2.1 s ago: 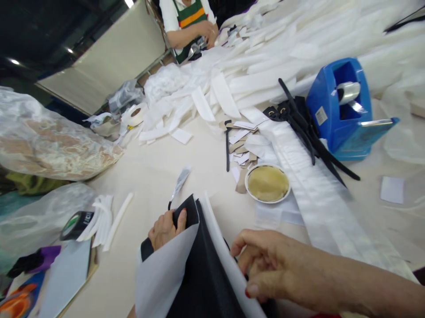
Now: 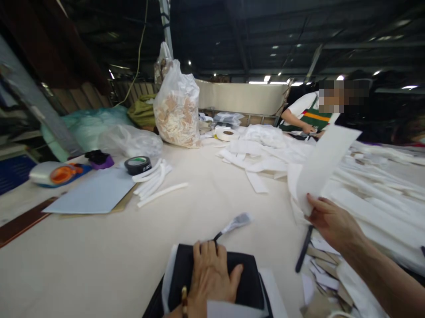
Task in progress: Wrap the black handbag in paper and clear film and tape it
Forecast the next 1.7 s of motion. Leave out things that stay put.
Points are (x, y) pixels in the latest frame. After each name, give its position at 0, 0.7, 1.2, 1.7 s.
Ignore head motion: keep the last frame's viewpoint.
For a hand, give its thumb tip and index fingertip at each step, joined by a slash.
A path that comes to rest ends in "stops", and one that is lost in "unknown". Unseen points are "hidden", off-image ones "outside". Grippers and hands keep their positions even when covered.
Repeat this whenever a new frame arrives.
black handbag with paper under its flap: (212, 287) (201, 310) outside (204, 297)
white foam strip: (325, 165) (179, 187) (224, 219) (210, 241)
right hand: (303, 198)/(305, 205) (179, 204)/(176, 212) (217, 255)/(218, 263) (213, 285)/(213, 284)

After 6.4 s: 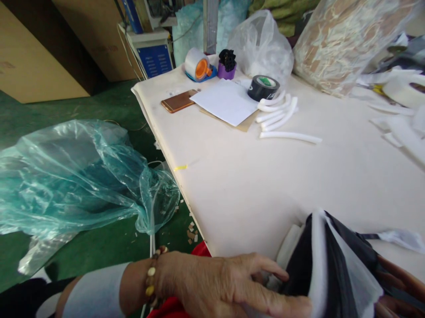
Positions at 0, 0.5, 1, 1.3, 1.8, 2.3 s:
black handbag with paper under its flap: (349, 278) (345, 283) outside outside outside outside
white foam strip: (319, 265) (313, 269) (310, 271) (311, 256) (318, 263) (341, 280)
left hand: outside/(298, 309) outside/(295, 314) outside outside/(288, 304) outside outside

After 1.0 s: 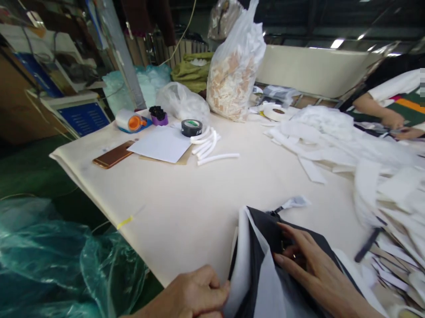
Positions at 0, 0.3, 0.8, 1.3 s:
black handbag with paper under its flap: (282, 274) (297, 305) outside (300, 311)
white foam strip: (240, 261) (241, 248) (240, 251) (248, 255)
left hand: (236, 317)/outside (262, 302)/(231, 300) (256, 316)/outside (343, 251)/(327, 233)
right hand: (278, 249)/(276, 226) (283, 279)/(276, 229) outside/(271, 235) outside/(271, 246)

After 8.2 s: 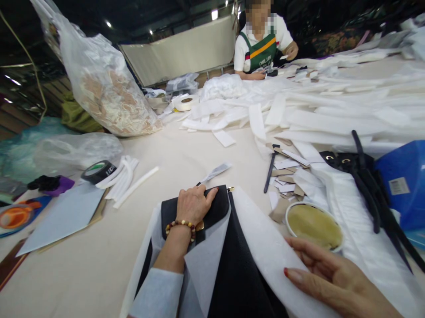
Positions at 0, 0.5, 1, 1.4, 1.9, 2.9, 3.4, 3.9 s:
black handbag with paper under its flap: (206, 261) (201, 254) (201, 255) (202, 252) (201, 252) (200, 247) (196, 238) (196, 241)
white foam strip: (272, 256) (255, 249) (248, 240) (251, 244) (253, 249) (248, 241) (241, 234) (241, 242)
right hand: (287, 261)/(272, 242) (253, 244)/(246, 224) (261, 264)/(240, 234) (239, 213)/(235, 204) (234, 209)/(233, 218) (278, 297)/(251, 232) (268, 270)/(243, 250) (280, 286)/(264, 264)

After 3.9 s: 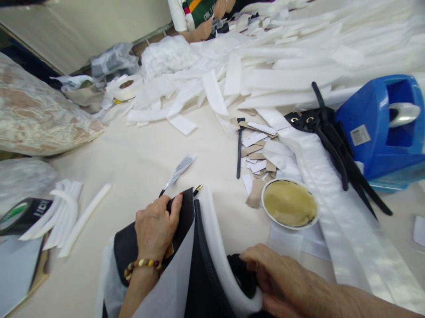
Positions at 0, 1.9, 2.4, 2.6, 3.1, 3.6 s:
black handbag with paper under its flap: (169, 269) (179, 269) (174, 250) (173, 247) (172, 235) (172, 236)
white foam strip: (218, 254) hidden hidden (231, 217) stops
left hand: (179, 198)/(172, 210) (180, 197)/(175, 207) stops

